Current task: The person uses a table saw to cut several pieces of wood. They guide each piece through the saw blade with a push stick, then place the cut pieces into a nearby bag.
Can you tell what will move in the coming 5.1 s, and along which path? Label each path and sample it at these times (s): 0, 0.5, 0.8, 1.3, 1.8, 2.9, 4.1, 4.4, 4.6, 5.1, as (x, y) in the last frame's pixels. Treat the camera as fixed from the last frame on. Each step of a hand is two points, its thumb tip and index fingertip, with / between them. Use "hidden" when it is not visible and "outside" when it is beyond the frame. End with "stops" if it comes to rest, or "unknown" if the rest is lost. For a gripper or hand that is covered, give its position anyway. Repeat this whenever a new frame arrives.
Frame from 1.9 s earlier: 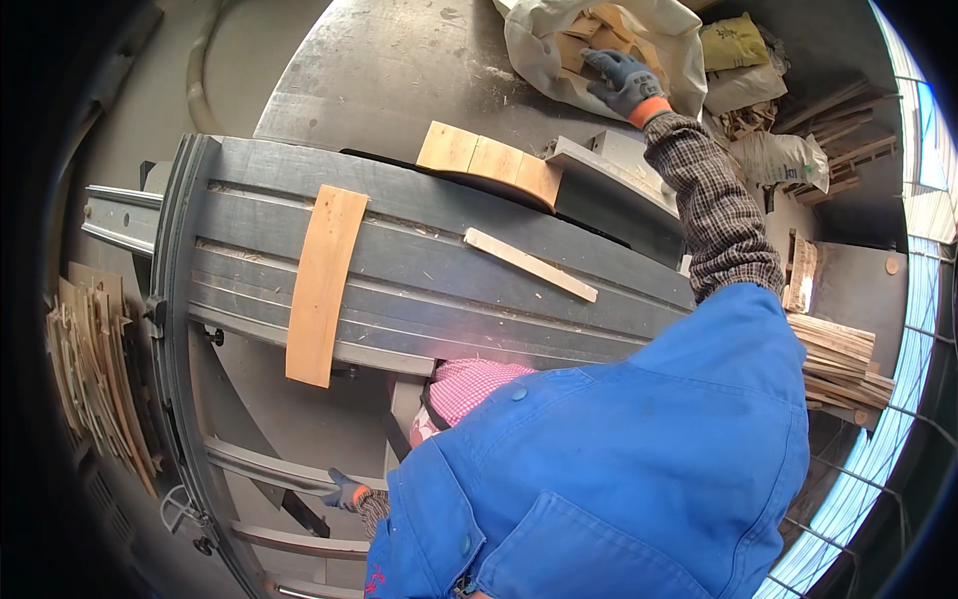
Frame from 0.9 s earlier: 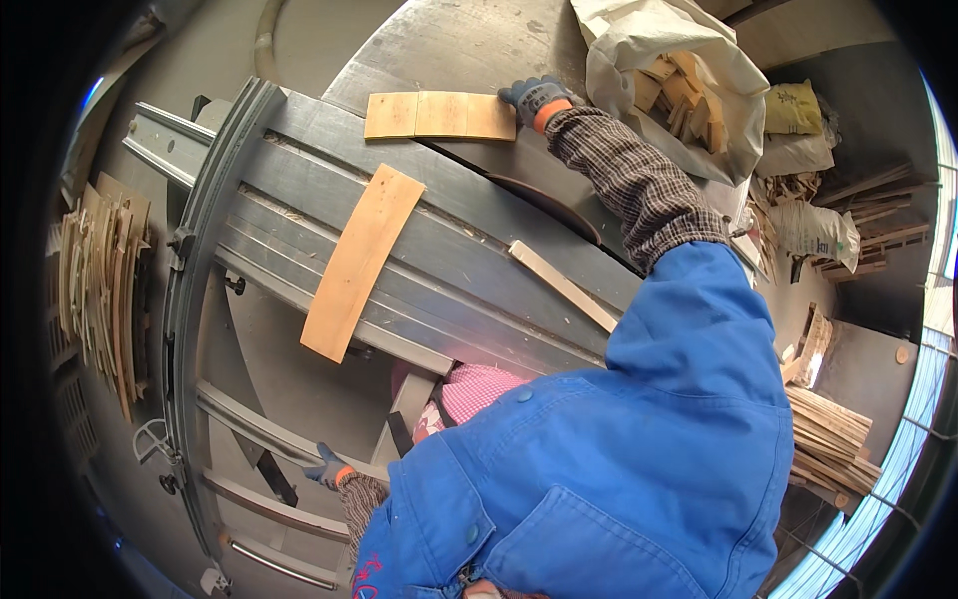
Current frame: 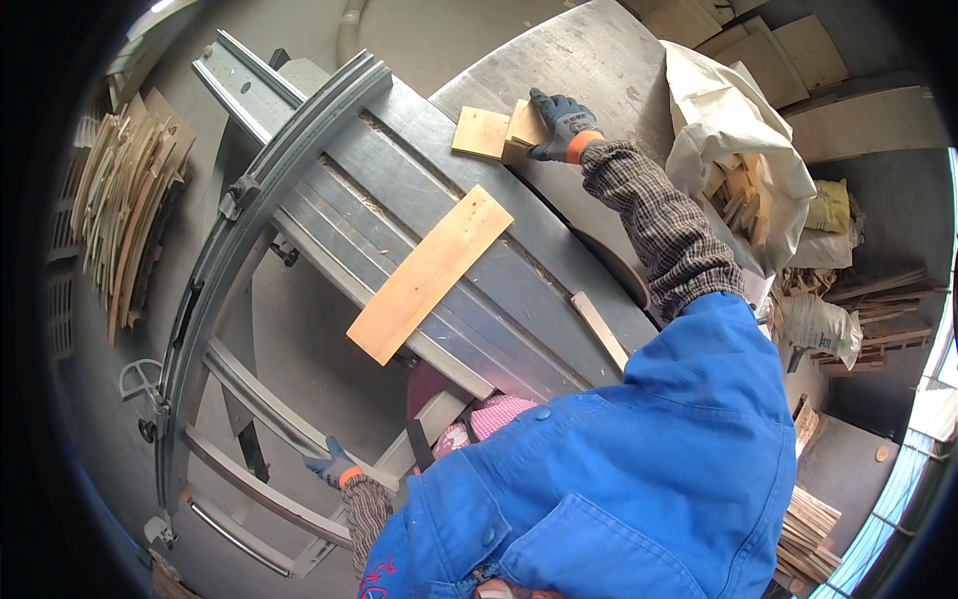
wooden push stick: (602, 331) (602, 331) (602, 331) (602, 331) (618, 326) (678, 409) (722, 432) (706, 405) (706, 382) (691, 343)
short wooden board: (428, 274) (428, 274) (428, 274) (428, 274) (428, 274) (428, 274) (588, 386) (553, 302) (549, 272) (542, 259)
small wooden block: (481, 133) (511, 96) (721, 140) hidden hidden hidden hidden hidden hidden hidden
small wooden block: (522, 133) (515, 90) (728, 139) hidden hidden hidden hidden hidden hidden hidden
small wooden block: (528, 123) (520, 84) (736, 139) hidden hidden hidden hidden hidden hidden hidden
metal sliding saw table with crosscut frame: (486, 299) (499, 274) (496, 271) (516, 263) (531, 285) (610, 379) (684, 464) stops
left hand: (328, 435)/(303, 455) (323, 422)/(299, 445) (321, 419)/(298, 443) (323, 416)/(294, 434) (329, 421)/(296, 443) (445, 512)/(414, 531) (639, 475)/(642, 458) (645, 429)/(639, 410) (651, 406)/(645, 385) (648, 391)/(641, 365)
right hand: (533, 151)/(534, 90) (527, 125)/(528, 58) (712, 169)/(747, 126) (741, 249)/(751, 245) (649, 378)/(662, 359) (691, 440)/(701, 428) (723, 459)/(724, 451) (714, 440)/(720, 422) (722, 422)/(722, 403) (711, 383)/(709, 366)

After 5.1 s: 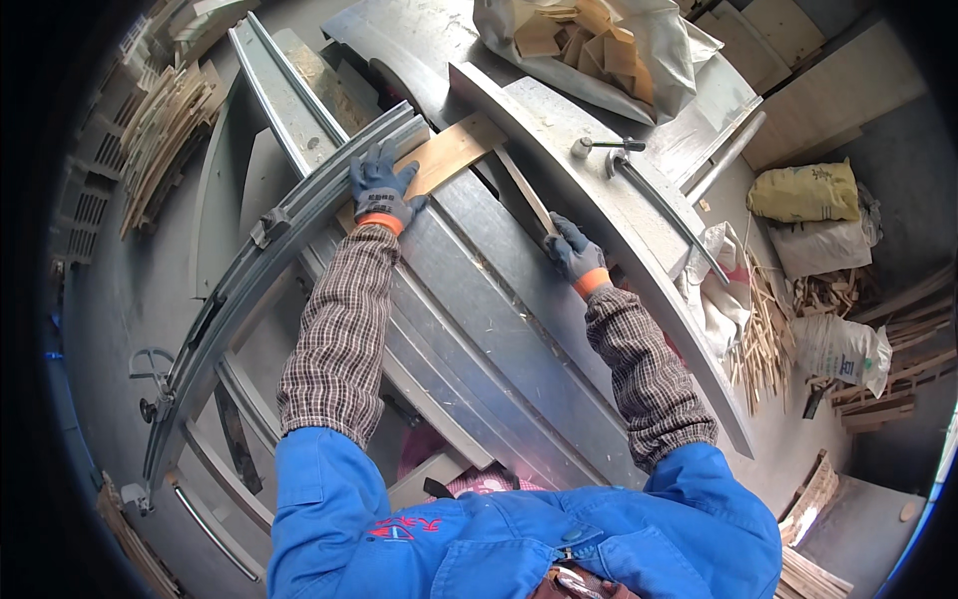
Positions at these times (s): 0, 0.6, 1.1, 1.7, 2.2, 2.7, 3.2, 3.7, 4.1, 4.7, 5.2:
wooden push stick: (527, 193) (525, 189) (525, 190) (515, 177) (492, 156) (518, 194) (535, 203) (543, 237) (522, 197) (510, 183) (490, 156)
short wooden board: (430, 165) (424, 168) (424, 171) (413, 157) (392, 137) (383, 143) (387, 154) (408, 180) (434, 152) (427, 145) (399, 130)
metal sliding saw table with crosscut frame: (524, 374) (524, 378) (524, 381) (512, 365) (480, 331) (477, 337) (496, 354) (525, 381) (521, 379) (509, 359) (483, 326)
left hand: (424, 204)/(409, 163) (423, 197)/(397, 156) (424, 197)/(392, 158) (414, 182)/(384, 144) (393, 158)/(367, 124) (392, 164)/(366, 130) (391, 179)/(364, 149) (394, 225)/(384, 205) (418, 193)/(408, 173) (413, 181)/(405, 165) (394, 156)/(388, 142)
right hand: (551, 239)/(550, 218) (545, 238)/(548, 219) (548, 238)/(551, 214) (533, 222)/(535, 202) (503, 195)/(510, 178) (525, 243)/(531, 219) (541, 275)/(550, 246) (566, 306)/(571, 278) (548, 249)/(551, 227) (527, 227)/(530, 211) (503, 197)/(506, 181)

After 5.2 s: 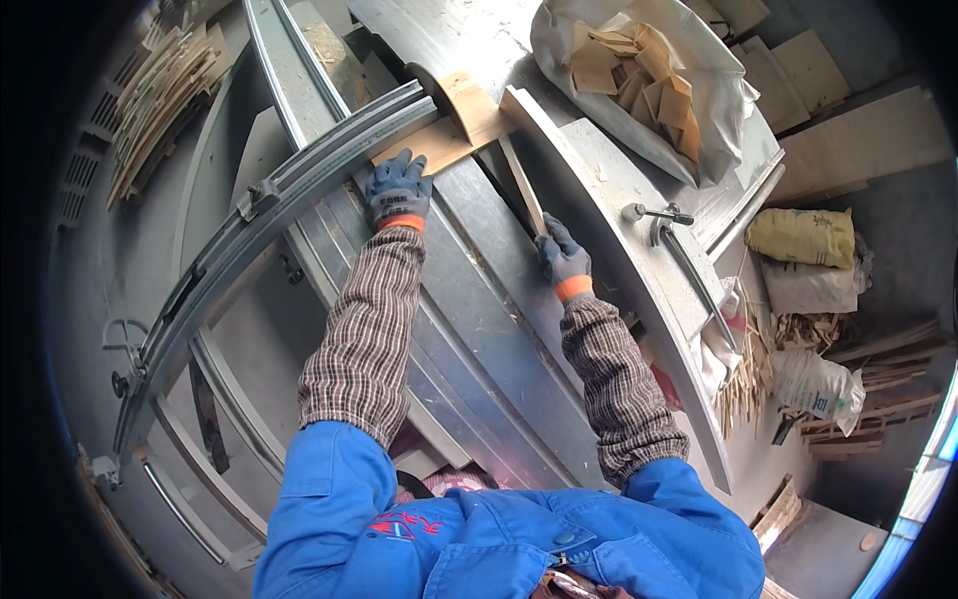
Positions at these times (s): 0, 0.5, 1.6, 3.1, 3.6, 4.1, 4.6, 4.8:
wooden push stick: (524, 186) (550, 239) (551, 220) (533, 295) (563, 321) (563, 321) (554, 299) (548, 241)
short wooden board: (431, 147) (433, 182) (494, 161) (499, 278) (722, 359) hidden hidden hidden
small wooden block: (484, 120) (474, 60) stops
metal sliding saw table with crosscut frame: (512, 374) (510, 383) (533, 395) (517, 392) (549, 352) (537, 346) (514, 379) (503, 372)
left hand: (424, 177)/(417, 158) (426, 217)/(427, 199) (480, 198)/(458, 171) (465, 299)/(473, 287) (450, 323)/(449, 310) (427, 325)/(427, 314) (433, 363)/(431, 358) (432, 369)/(429, 365)
right hand: (541, 240)/(543, 220) (563, 304)/(568, 277) (569, 276)/(574, 254) (531, 328)/(541, 312) (725, 367)/(726, 369) (642, 348)/(650, 330) (570, 371)/(575, 353) (576, 305)/(567, 298)

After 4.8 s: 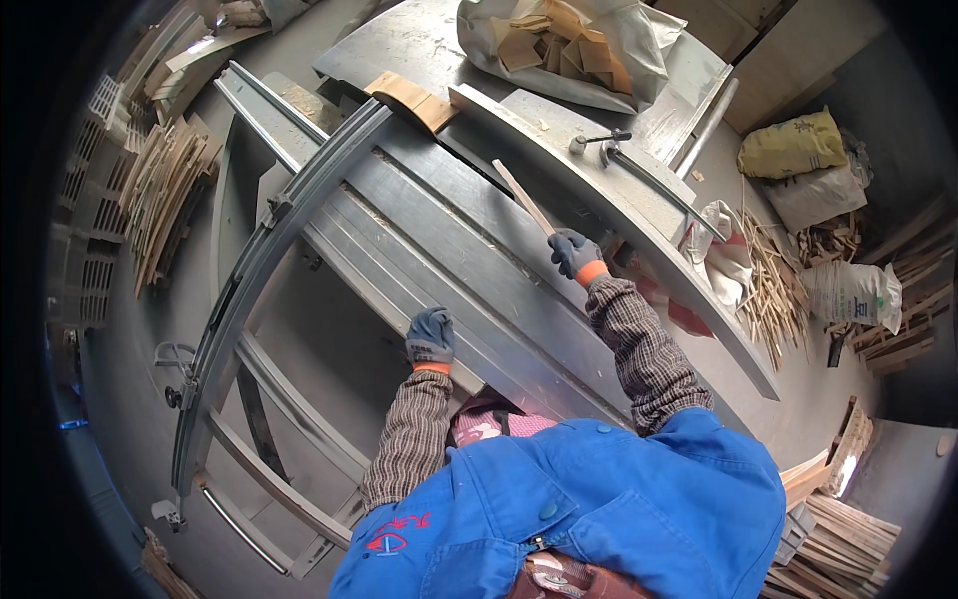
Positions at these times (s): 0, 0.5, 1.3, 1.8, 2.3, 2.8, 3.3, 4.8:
wooden push stick: (525, 201) (470, 112) (490, 319) (451, 286) (410, 248) stops
small wooden block: (386, 85) (361, 75) (363, 82) (363, 82) (363, 82) (363, 82) (363, 82) (412, 36)
small wooden block: (410, 96) (384, 81) (387, 88) (387, 88) (387, 88) (387, 88) (387, 88) (417, 34)
small wooden block: (434, 112) (408, 90) (409, 97) (409, 97) (409, 97) (409, 97) (426, 78) (405, 25)
metal sliding saw table with crosscut frame: (509, 311) (495, 306) (481, 292) (433, 257) (407, 224) (414, 210) (404, 210) (408, 193)
left hand: (448, 320)/(444, 315) (453, 328)/(450, 321) (427, 313)/(425, 308) (380, 264)/(380, 256) (263, 322)/(256, 316) (261, 305)/(255, 297) (246, 291)/(241, 282) (249, 284)/(235, 274)
right hand: (552, 236)/(548, 236) (480, 132)/(480, 137) (487, 351)/(496, 323) (432, 311)/(439, 294) (448, 105)/(446, 91) (448, 86)/(454, 79) (443, 81)/(461, 68) (421, 50)/(434, 19)

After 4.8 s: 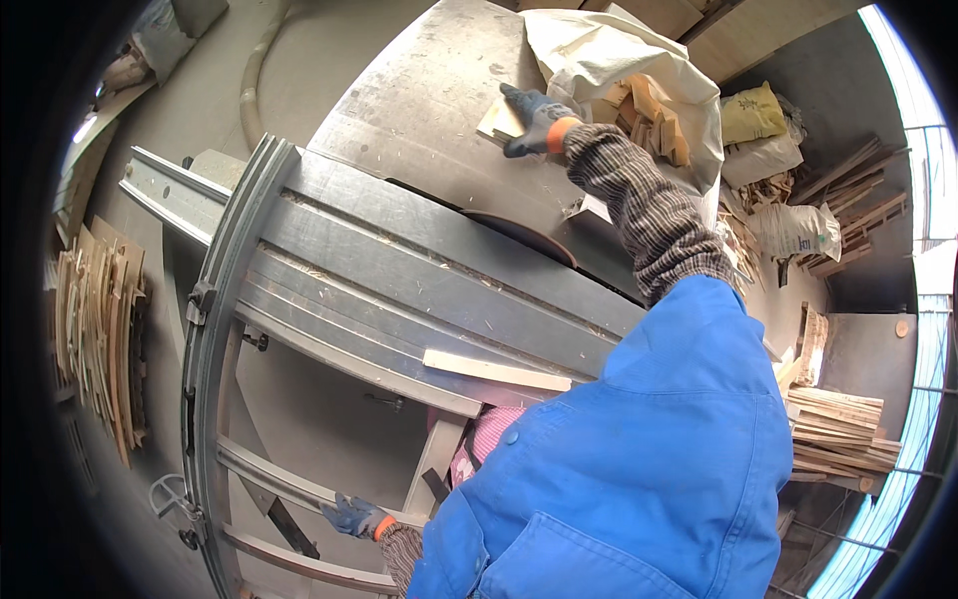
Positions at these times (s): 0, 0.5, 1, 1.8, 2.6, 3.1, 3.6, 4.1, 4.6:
small wooden block: (500, 126) (630, 99) hidden hidden hidden hidden hidden hidden hidden
small wooden block: (503, 120) (633, 94) hidden hidden hidden hidden hidden hidden hidden
small wooden block: (507, 114) (642, 89) hidden hidden hidden hidden hidden hidden hidden
metal sliding saw table with crosscut frame: (472, 311) (478, 307) (495, 326) (638, 455) (750, 465) (764, 475) (768, 461) (789, 462) (758, 480)
left hand: (351, 503)/(323, 502) (352, 503)/(322, 503) (364, 521)/(350, 530) (398, 545)/(391, 557) (562, 551)/(541, 582) (607, 548)/(586, 578) (597, 545)/(571, 575) (638, 531)/(620, 547) (622, 549)/(613, 552)
right hand: (514, 149)/(508, 86) (632, 94)/(663, 65) (684, 260)/(688, 248) (664, 406)/(665, 398) (733, 424)/(732, 418) (745, 427)/(744, 423) (751, 428)/(749, 424) (752, 432)/(749, 426) (746, 437)/(746, 430)

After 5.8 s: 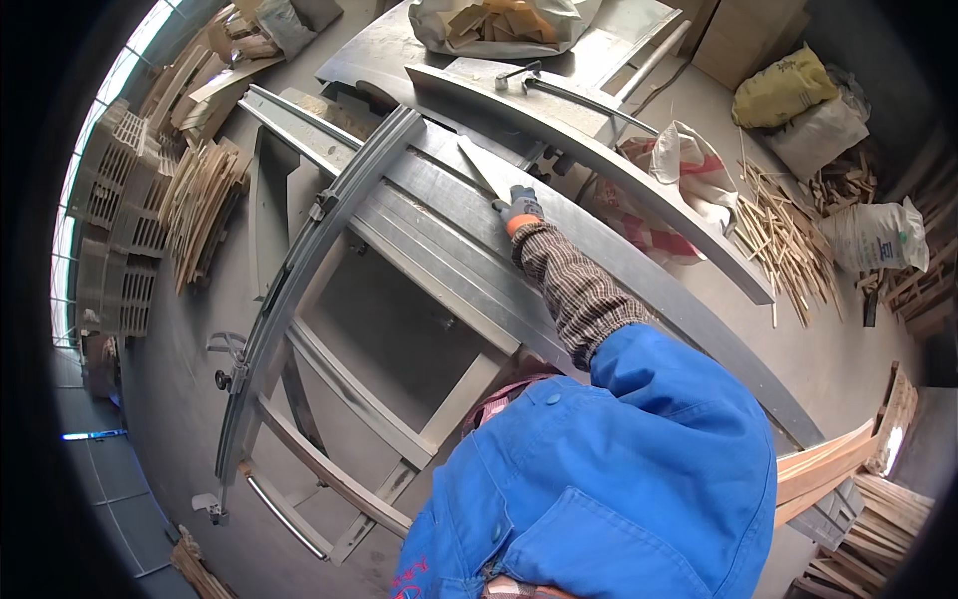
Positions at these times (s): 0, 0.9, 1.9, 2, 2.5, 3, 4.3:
wooden push stick: (484, 171) (582, 213) (717, 356) stops
long wooden plank: hidden hidden (834, 451) (841, 453) (842, 454) (805, 459) (428, 352)
long wooden plank: hidden hidden (821, 423) (821, 423) (822, 430) (793, 472) hidden
long wooden plank: hidden hidden (772, 454) (772, 454) (783, 460) (800, 485) hidden
long wooden plank: hidden hidden (809, 484) (809, 484) (817, 491) (802, 505) (802, 505)
left hand: (452, 443)/(452, 447) (429, 372)/(426, 373) (466, 340)/(460, 336) (481, 352)/(475, 347) (566, 422)/(567, 413) (658, 457)/(666, 436) (363, 505)/(365, 497)
right hand: (493, 203)/(513, 190) (563, 241)/(574, 251) (772, 446)/(780, 467) (783, 439)/(795, 466) (783, 446)/(800, 471) (732, 466)/(731, 447) (425, 361)/(427, 362)

